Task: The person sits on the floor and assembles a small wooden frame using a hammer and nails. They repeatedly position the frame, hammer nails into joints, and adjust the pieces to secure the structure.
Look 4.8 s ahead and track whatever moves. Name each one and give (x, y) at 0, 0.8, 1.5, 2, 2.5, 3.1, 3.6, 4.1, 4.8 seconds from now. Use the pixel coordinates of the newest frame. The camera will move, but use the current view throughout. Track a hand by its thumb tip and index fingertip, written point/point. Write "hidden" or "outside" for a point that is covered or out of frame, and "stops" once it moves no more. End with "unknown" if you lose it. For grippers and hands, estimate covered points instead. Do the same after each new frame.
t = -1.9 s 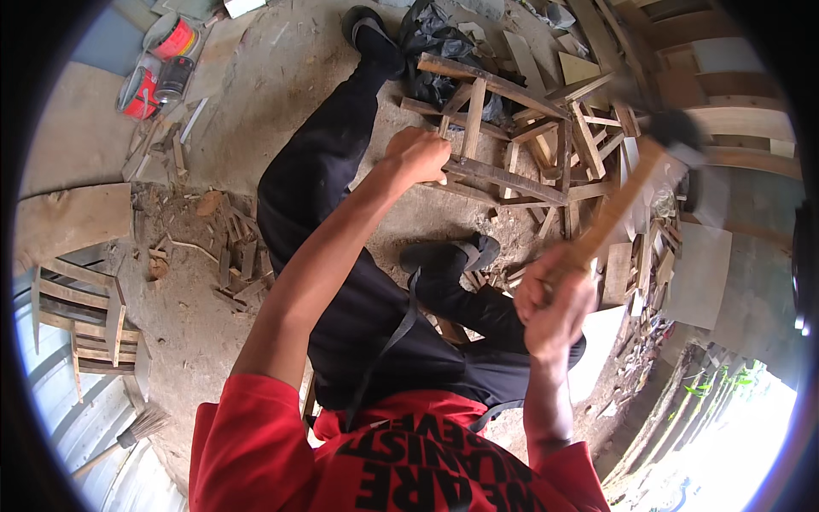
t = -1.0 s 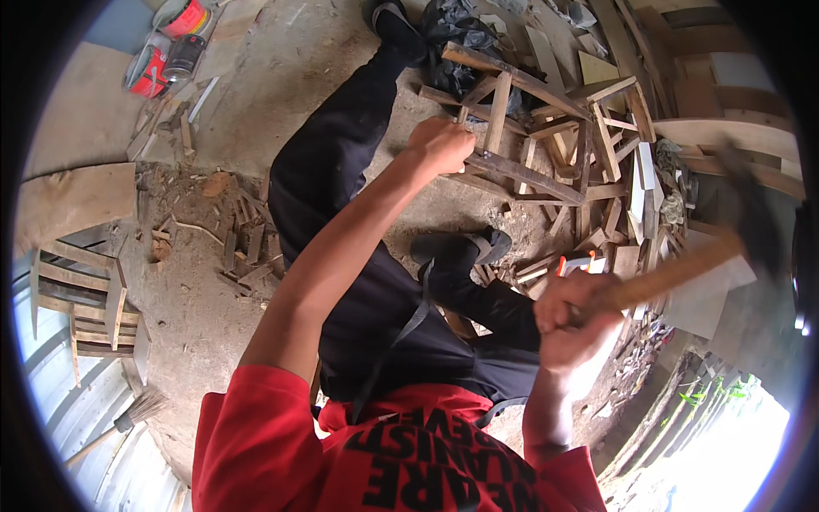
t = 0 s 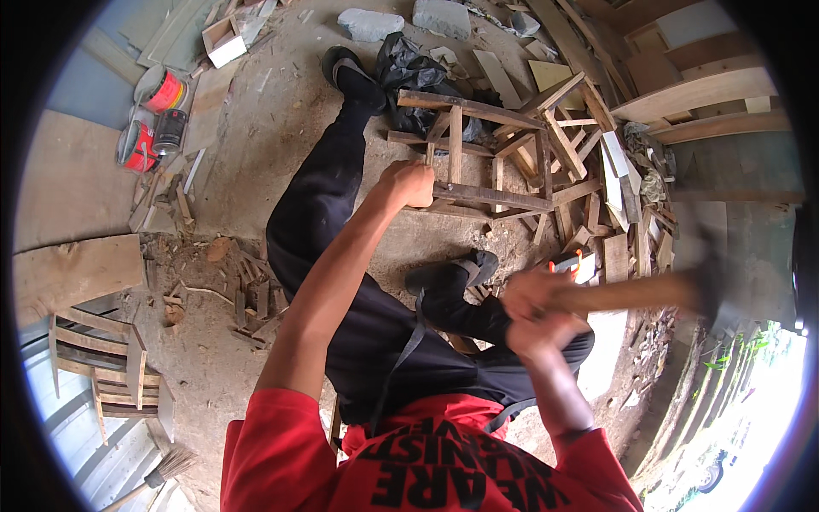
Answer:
claw hammer with wooden handle: (633, 294) (572, 202) (509, 219) (516, 188) (520, 195) (474, 231) (469, 239) (496, 233) (657, 316)
left hand: (418, 194)/(412, 188) (444, 204)/(439, 178) (445, 207)/(442, 182) (436, 219)/(435, 193) (431, 218)/(431, 199) (432, 207)/(426, 194) (426, 205)/(420, 195) (426, 201)/(415, 191) (420, 199)/(414, 194)
right hand: (563, 313)/(531, 300) (547, 269)/(517, 274) (510, 254)/(495, 276) (525, 206)/(503, 248) (524, 222)/(495, 256) (480, 272)/(462, 287) (474, 273)/(470, 299) (487, 280)/(469, 296) (575, 317)/(535, 299)

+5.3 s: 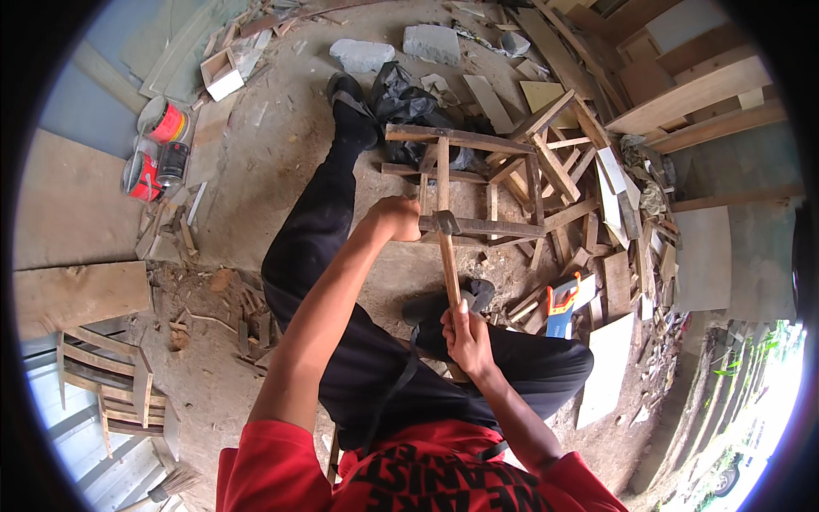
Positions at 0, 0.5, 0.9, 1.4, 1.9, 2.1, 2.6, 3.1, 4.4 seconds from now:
claw hammer with wooden handle: (450, 269) (548, 321) (446, 273) (493, 286) (457, 270) (528, 257) (455, 268) (456, 269) (485, 254)
right hand: (463, 306)/(449, 330) (489, 334)/(473, 332) (452, 306)/(443, 328) (466, 316)/(459, 324) (458, 304)/(451, 324) (500, 314)/(477, 321) (457, 303)/(450, 322) (450, 304)/(447, 317) (481, 298)/(460, 325)

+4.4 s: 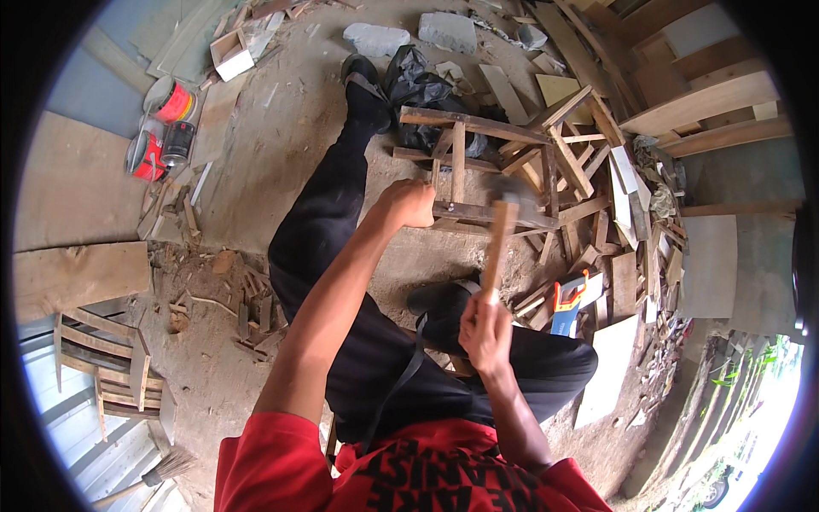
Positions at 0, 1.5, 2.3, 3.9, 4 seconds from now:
claw hammer with wooden handle: (499, 246) (487, 243) (502, 243) (528, 283) (504, 273)
left hand: (418, 213)/(416, 209) (418, 218)/(415, 207) (423, 218)/(418, 205) (433, 231)/(437, 214) (434, 231)/(438, 214)
right hand: (492, 291)/(469, 318) (483, 296)/(467, 316) (488, 306)/(468, 317) (495, 316)/(479, 326) (483, 307)/(472, 323)

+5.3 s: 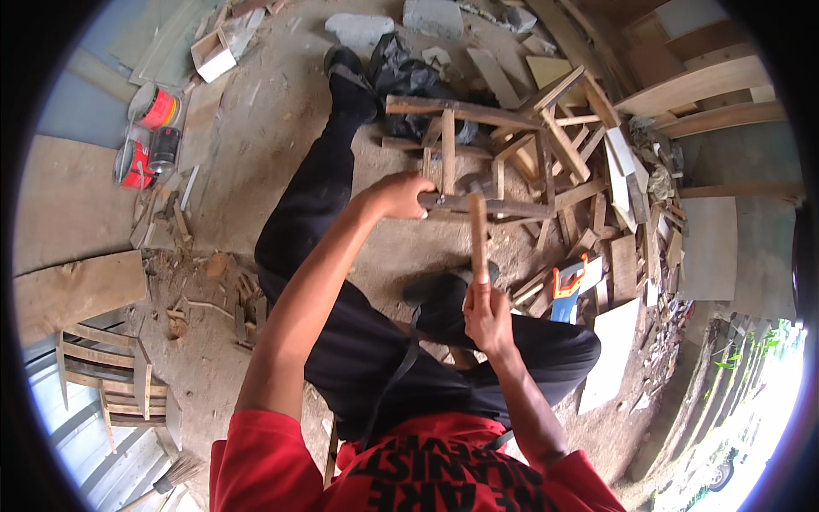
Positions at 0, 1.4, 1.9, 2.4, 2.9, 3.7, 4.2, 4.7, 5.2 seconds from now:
claw hammer with wooden handle: (479, 237) (466, 321) (473, 308) (455, 303) (510, 305) (508, 292) (499, 290) (559, 280) (620, 263)
dark wooden stool frame: (468, 159) (466, 183) (476, 179) (478, 189) (479, 196) (473, 157) (468, 157) (495, 204) (501, 257)
left hand: (422, 215)/(430, 191) (414, 248)/(411, 240) (413, 244)/(414, 238) (414, 247)/(412, 242) (440, 254)/(418, 231) (496, 215)/(486, 179) (485, 207)/(473, 195) (457, 171)/(432, 174) (461, 231)/(433, 242)
right hand: (481, 277)/(470, 306) (455, 353)/(453, 350) (466, 339)/(457, 352) (455, 334)/(450, 350) (495, 336)/(476, 342) (501, 317)/(478, 330) (494, 312)/(475, 330) (519, 293)/(513, 291) (548, 279)/(573, 285)

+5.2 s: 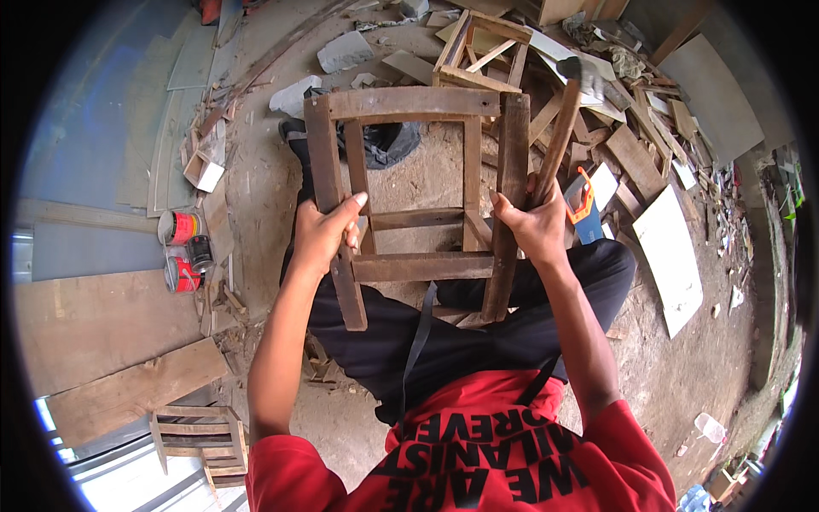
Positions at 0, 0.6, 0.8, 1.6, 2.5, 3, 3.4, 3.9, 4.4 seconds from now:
claw hammer with wooden handle: (558, 141) (560, 142) (554, 142) (548, 190) (447, 166) (451, 175) (452, 174) (478, 131) (456, 104)
dark wooden stool frame: (420, 198) (429, 192) (435, 191) (409, 158) (408, 181) (417, 223) (417, 216) (389, 183) (374, 183)
left hand: (364, 196)/(350, 214) (378, 188)/(369, 208) (385, 191)/(375, 207) (276, 251)/(348, 227) (361, 200)/(372, 216) (376, 212)/(374, 223) (374, 209)/(371, 219) (305, 161)/(330, 173) (276, 195)/(317, 197)
right hand: (494, 197)/(527, 189) (506, 190)/(521, 178) (509, 187)/(521, 177) (513, 174)/(504, 179) (440, 176)/(447, 182) (445, 185)/(445, 193) (446, 184)/(446, 190) (471, 155)/(466, 159) (459, 142)/(448, 134)

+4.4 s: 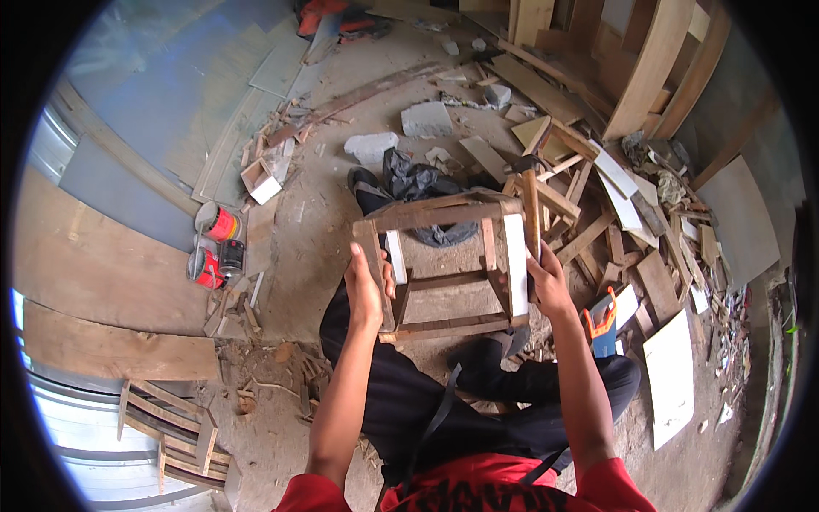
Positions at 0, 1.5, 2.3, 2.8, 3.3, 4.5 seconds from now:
claw hammer with wooden handle: (531, 215) (554, 260) (547, 246) (528, 237) (520, 233) (555, 305)
dark wooden stool frame: (444, 266) (446, 248) (451, 252) stops
left hand: (352, 246)/(385, 259) (412, 242)/(455, 240) (406, 271)/(429, 281) (436, 282)/(429, 292) (436, 291)/(432, 294) (417, 272)/(400, 267)
right hand: (526, 250)/(516, 239) (537, 263)/(532, 264) (522, 265)/(527, 265) (505, 270)/(522, 267) (507, 271)/(525, 258) (537, 318)/(544, 321)

